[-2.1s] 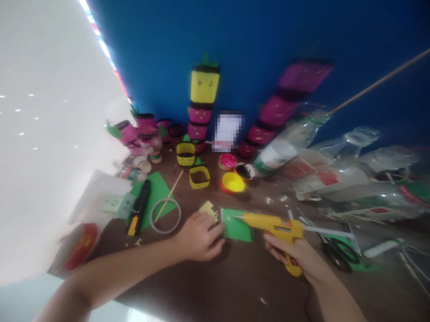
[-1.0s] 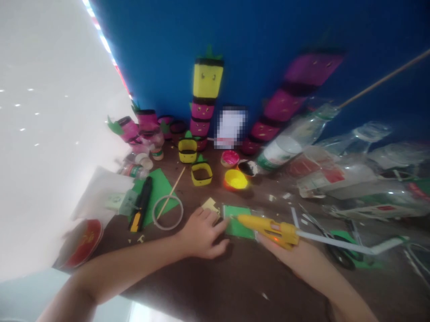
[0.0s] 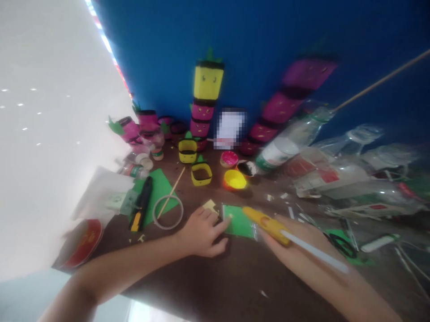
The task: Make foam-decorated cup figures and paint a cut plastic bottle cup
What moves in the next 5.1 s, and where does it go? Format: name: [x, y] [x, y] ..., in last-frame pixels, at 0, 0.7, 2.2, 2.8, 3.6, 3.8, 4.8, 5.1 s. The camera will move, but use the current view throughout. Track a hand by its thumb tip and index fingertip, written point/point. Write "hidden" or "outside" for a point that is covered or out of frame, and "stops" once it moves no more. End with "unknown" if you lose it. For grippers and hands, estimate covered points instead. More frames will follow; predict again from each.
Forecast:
yellow hot glue gun: [270, 226] [287, 237] [299, 225] stops
left hand: [226, 241]/[230, 219] [226, 242]/[231, 219] [224, 241]/[227, 219] [226, 244]/[230, 221] [226, 244]/[229, 221] [225, 244]/[229, 221] [217, 226]/[224, 222] [218, 226]/[223, 222]
right hand: [265, 228]/[267, 232] [294, 248]/[292, 229] [236, 217]/[234, 220] [239, 217]/[236, 220] [234, 211]/[234, 217] [235, 211]/[234, 217] [228, 218]/[232, 226] [228, 219]/[233, 229]

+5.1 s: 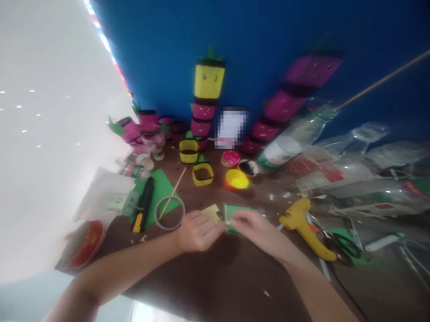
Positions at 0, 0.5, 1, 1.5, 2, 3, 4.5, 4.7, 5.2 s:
tiny yellow foam piece: [228, 222] [229, 226] [233, 239] [234, 239] [234, 239] [243, 235] [245, 225] [244, 225] [246, 231]
short yellow foam cup with black rim and green leaf: [203, 174] [203, 174] [203, 174] [203, 174] [203, 174] [203, 174] [234, 214] [233, 214] [235, 217]
left hand: [220, 227]/[225, 223] [222, 231]/[224, 227] [226, 238]/[226, 240] [225, 240]/[228, 240] [226, 240]/[229, 240] [205, 205]/[201, 191] [242, 218]/[225, 180] stops
right hand: [230, 220]/[235, 229] [236, 220]/[235, 221] [242, 236]/[238, 235] [241, 238]/[239, 241] [242, 238]/[239, 241] [248, 234]/[247, 237] [248, 226]/[246, 228] [248, 226]/[247, 230] [251, 241]/[247, 233]

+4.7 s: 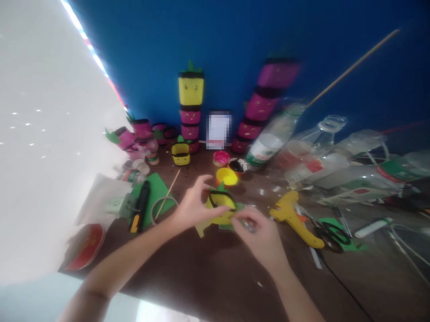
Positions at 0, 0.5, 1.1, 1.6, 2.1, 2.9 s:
short yellow foam cup with black rim and green leaf: [221, 207] [222, 210] [224, 215] [223, 216] [208, 197] [191, 176]
left hand: [228, 210]/[213, 177] [227, 208]/[213, 180] [228, 209]/[215, 185] [228, 211]/[216, 186] unknown
right hand: [235, 218]/[235, 221] [237, 231]/[232, 223] [239, 243]/[233, 225] [237, 242]/[232, 227] [246, 243]/[237, 225] [253, 241]/[245, 226]

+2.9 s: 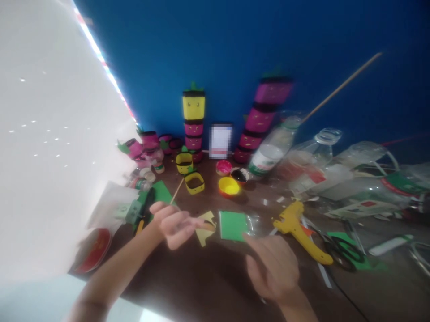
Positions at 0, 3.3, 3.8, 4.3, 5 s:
yellow hot glue gun: [298, 229] [296, 235] [298, 239] stops
right hand: [252, 252]/[243, 235] [309, 251]/[302, 236] [311, 255]/[303, 238] [314, 259]/[310, 241] [392, 267]/[388, 268]

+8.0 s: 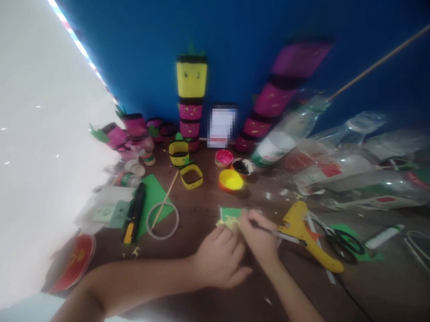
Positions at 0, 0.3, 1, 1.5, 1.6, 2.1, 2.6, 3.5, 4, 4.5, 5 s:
pale yellow notched foam sheet: [228, 224] [229, 224] [229, 224] [237, 227] [237, 227] [235, 224] [231, 221] stops
slim pen with black grip: [277, 233] [276, 234] [277, 234] [296, 249] [313, 261] [334, 290] [297, 241] [292, 246] [291, 245] [300, 255] [293, 247]
left hand: [252, 275]/[240, 245] [252, 274]/[241, 243] [252, 274]/[241, 243] [249, 269]/[240, 243] [246, 263]/[240, 242] [237, 252]/[236, 240] [242, 260]/[243, 234] stops
right hand: [243, 211]/[247, 227] [244, 212]/[247, 227] [243, 211]/[247, 228] [256, 213]/[255, 226] [271, 218]/[264, 219] [269, 234]/[269, 235] [251, 219]/[263, 238] [251, 222]/[260, 239] stops

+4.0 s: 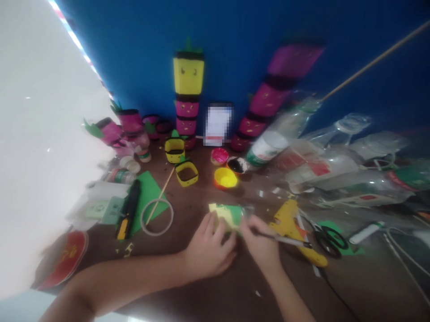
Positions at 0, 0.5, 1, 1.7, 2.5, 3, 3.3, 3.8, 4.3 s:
slim pen with black grip: [280, 239] [288, 249] [282, 241] [281, 240] [394, 283] [397, 281] [399, 279] [402, 277] [402, 277]
black-handled scissors: [327, 237] [327, 237] [327, 237] [327, 237] [327, 237] [334, 237] [355, 245] [279, 278] [245, 257]
left hand: [235, 255]/[235, 230] [234, 253]/[235, 230] [233, 253]/[235, 230] [234, 253]/[234, 230] [218, 232]/[233, 229] [220, 225]/[229, 226] [222, 224]/[233, 225] [224, 217]/[222, 210] [224, 219]/[224, 213]
right hand: [241, 217]/[251, 234] [246, 218]/[253, 237] [243, 218]/[251, 235] [244, 219]/[252, 236] [373, 265]/[359, 244] [336, 240]/[335, 240] [373, 257]/[371, 259] [277, 280]/[275, 299] [236, 256]/[240, 275]

